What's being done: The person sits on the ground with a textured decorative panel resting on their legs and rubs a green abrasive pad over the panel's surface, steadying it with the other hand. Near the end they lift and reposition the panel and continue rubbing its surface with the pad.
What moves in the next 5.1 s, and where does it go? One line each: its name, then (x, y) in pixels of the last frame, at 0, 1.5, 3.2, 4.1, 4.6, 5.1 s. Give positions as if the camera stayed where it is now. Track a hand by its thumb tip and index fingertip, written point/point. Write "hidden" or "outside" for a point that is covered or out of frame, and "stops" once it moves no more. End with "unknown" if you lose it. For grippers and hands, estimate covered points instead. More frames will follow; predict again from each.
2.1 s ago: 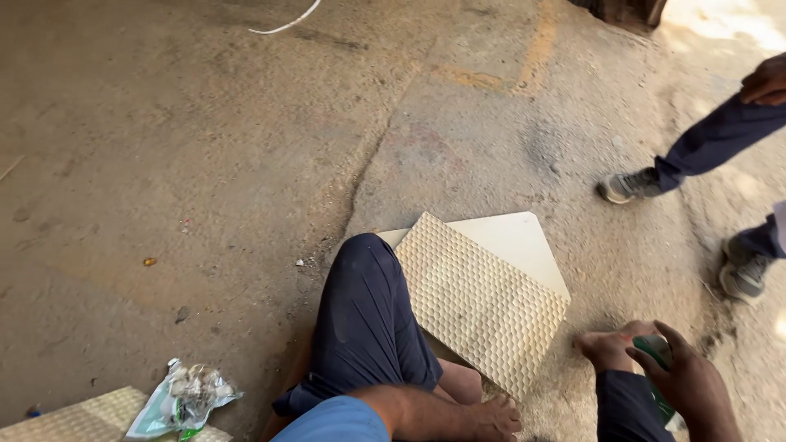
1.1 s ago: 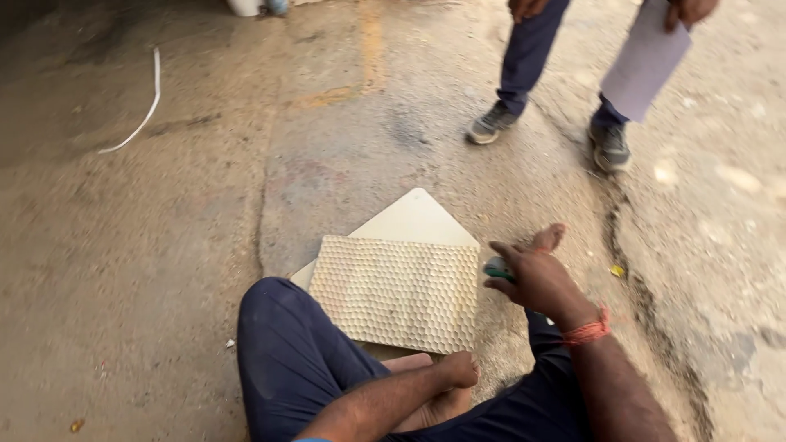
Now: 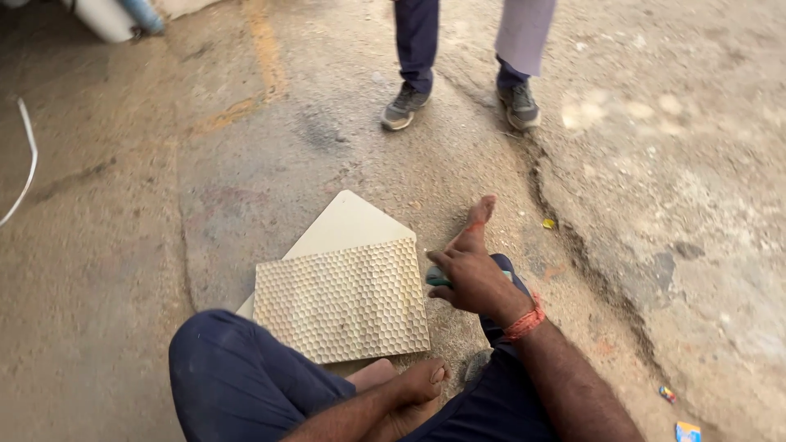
green abrasive pad: (438, 277) (451, 289) (458, 290) (484, 310) (409, 301) (396, 320)
cream honeycomb-textured panel: (344, 301) (344, 301) (344, 301) (344, 301) (363, 323) (362, 321)
left hand: (439, 387)/(448, 376) (410, 383)/(435, 367) (465, 407)/(469, 403) (370, 294)/(351, 258) (373, 357)/(354, 297) (371, 360)/(354, 300)
right hand: (433, 297)/(432, 254) (446, 310)/(444, 269) (455, 308)/(452, 272) (477, 327)/(478, 302) (401, 306)/(408, 305) (387, 321)/(399, 324)

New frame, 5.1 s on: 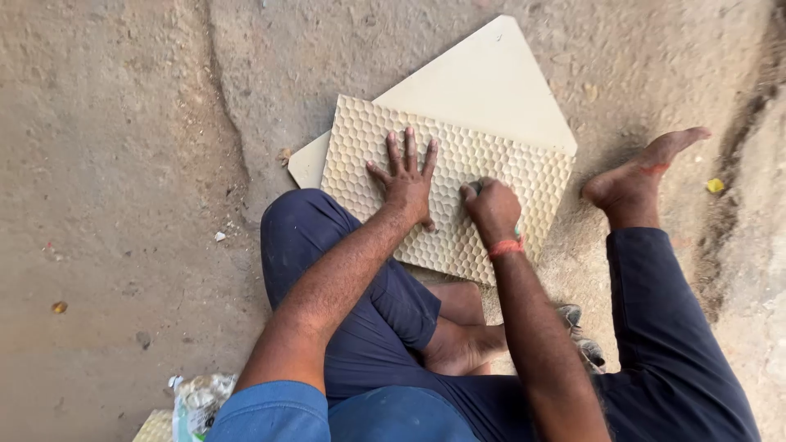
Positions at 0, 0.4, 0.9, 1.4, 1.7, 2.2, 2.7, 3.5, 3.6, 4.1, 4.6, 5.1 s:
green abrasive pad: (474, 190) (490, 185) (491, 181) (496, 178) (494, 180) (496, 183) (499, 181) (503, 180) (501, 185) (501, 180) (502, 184) (505, 176)
cream honeycomb-textured panel: (442, 189) (451, 202) (454, 207) (455, 207) (461, 205) (466, 206) (464, 209) (470, 207) (467, 210) (467, 206) stops
left hand: (430, 231)/(432, 141) (442, 232)/(447, 143) (446, 230)/(452, 137) (446, 231)/(453, 139) (448, 230)/(457, 138) (451, 228)/(460, 136) stops
right hand: (462, 188)/(473, 194) (479, 186)/(487, 188) (480, 184)/(491, 189) (481, 183)/(491, 186) (483, 183)/(494, 188) (484, 182)/(500, 185) (484, 182)/(500, 185) (489, 183)/(504, 184) (488, 184)/(502, 186) (488, 182)/(505, 184) stops

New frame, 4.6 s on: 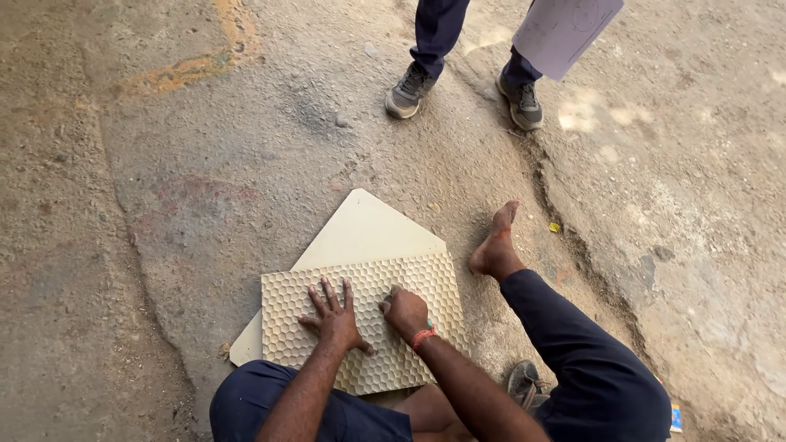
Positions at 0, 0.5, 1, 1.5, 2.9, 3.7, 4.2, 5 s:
green abrasive pad: (389, 300) (389, 292) (390, 295) (389, 296) (390, 295) (396, 306) (462, 254) (549, 232)
left hand: (372, 353)/(343, 279) (373, 352)/(343, 279) (373, 351)/(343, 278) (373, 356)/(342, 283) (372, 349)/(340, 280) (372, 350)/(342, 279) (377, 350)/(346, 284) (382, 337)/(358, 290)
right hand: (379, 304)/(391, 300) (379, 301)/(391, 296) (379, 302)/(393, 297) (380, 304)/(391, 299) (379, 300)/(393, 296) (386, 308)/(399, 306) (450, 269)/(462, 263) (531, 209)/(536, 209)

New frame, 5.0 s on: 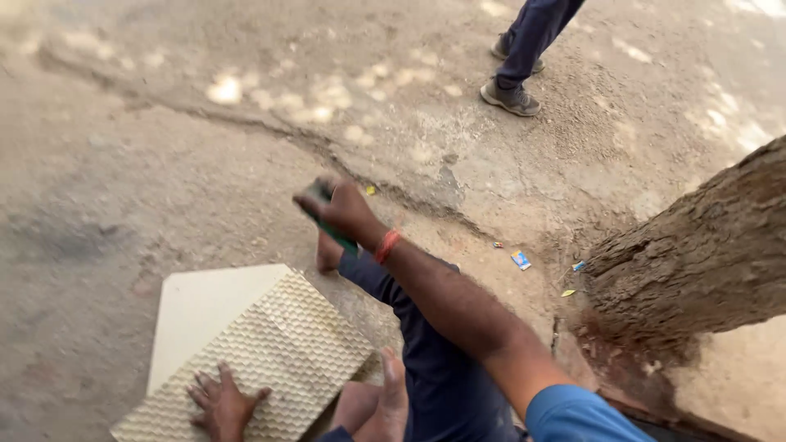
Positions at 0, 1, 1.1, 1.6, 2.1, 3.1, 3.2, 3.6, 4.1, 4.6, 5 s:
green abrasive pad: (327, 211) (271, 232) (272, 236) (282, 202) (301, 212) (329, 230) (327, 231) (344, 168) (291, 238) (322, 278) (312, 263)
cream honeycomb-textured panel: (249, 374) (235, 345) (234, 344) (238, 361) (195, 369) (216, 372) (204, 378) (203, 366) (194, 382) (187, 395) (204, 388)
left hand: (274, 386)/(222, 361) (296, 370)/(249, 334) (297, 371)/(249, 332) (260, 368)/(240, 351) (265, 408)/(219, 360) (294, 396)/(262, 375) (295, 398)/(265, 381) (301, 407)/(274, 383) (249, 397)/(215, 383) (243, 426)/(157, 407) (246, 423)/(170, 404)
right hand: (296, 202)/(307, 197) (265, 254)/(274, 231) (268, 257)/(274, 234) (276, 227)/(283, 210) (297, 237)/(301, 222) (319, 233)/(319, 218) (326, 252)/(317, 233) (243, 207)/(246, 111) (279, 248)/(261, 230) (327, 294)/(304, 276) (317, 283)/(301, 258)

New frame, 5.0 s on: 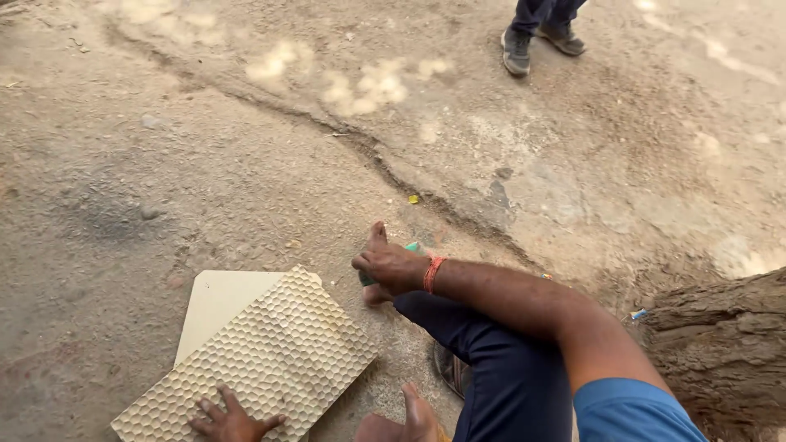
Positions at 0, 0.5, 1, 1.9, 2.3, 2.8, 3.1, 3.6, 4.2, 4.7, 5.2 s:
green abrasive pad: (371, 273) (383, 261) (352, 307) (298, 342) (290, 351) (289, 350) (286, 349) (292, 351) (291, 355) (280, 351) (273, 345)
cream honeycomb-textured panel: (249, 374) (260, 369) (263, 376) (267, 368) (268, 372) (263, 377) stops
left hand: (286, 416)/(218, 385) (303, 411)/(229, 378) (302, 411)/(224, 381) (301, 413)/(233, 371) (301, 417)/(234, 373) (296, 426)/(231, 376) stops
right hand: (373, 294)/(360, 267) (364, 302)/(352, 301) (346, 306)/(346, 306) (287, 351)/(291, 343) (281, 361)/(288, 353) (284, 361)/(290, 355) (284, 361)/(289, 356) (286, 361)/(291, 357) (286, 362)/(291, 358) (274, 356)/(280, 350) (273, 358)/(280, 351)

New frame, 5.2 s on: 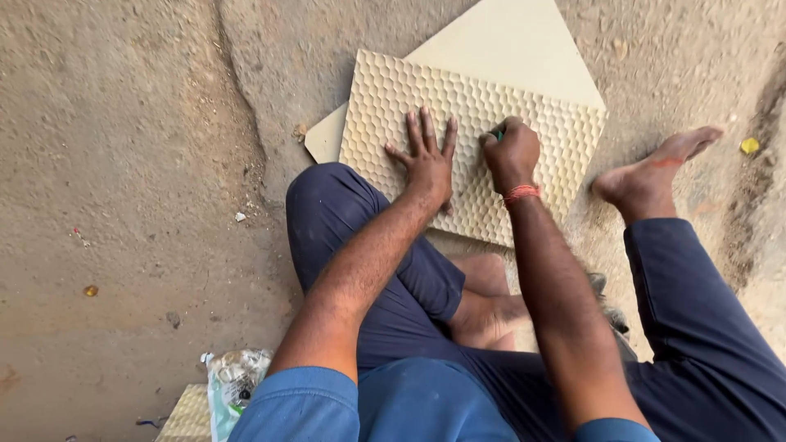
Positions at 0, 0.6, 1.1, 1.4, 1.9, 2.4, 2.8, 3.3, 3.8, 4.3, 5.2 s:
green abrasive pad: (496, 134) (496, 134) (492, 146) (493, 142) (499, 133) (498, 122) (498, 132) (500, 106) (492, 113) (491, 121) (493, 109)
left hand: (449, 214)/(449, 121) (448, 213)/(449, 120) (445, 213)/(448, 119) (447, 211)/(450, 116) (445, 210)/(448, 116) (445, 211)/(448, 116) (443, 208)/(445, 112) (438, 199)/(441, 97) (430, 195)/(443, 100) (437, 200)/(448, 99) (438, 198)/(440, 98)
right hand: (484, 144)/(494, 145) (482, 143)/(491, 143) (478, 148)/(489, 147) (480, 144)/(490, 144) (487, 133)/(496, 134) (482, 131)/(494, 132) (489, 130)/(499, 132) (485, 104)/(501, 103) (475, 116)/(489, 115) stops

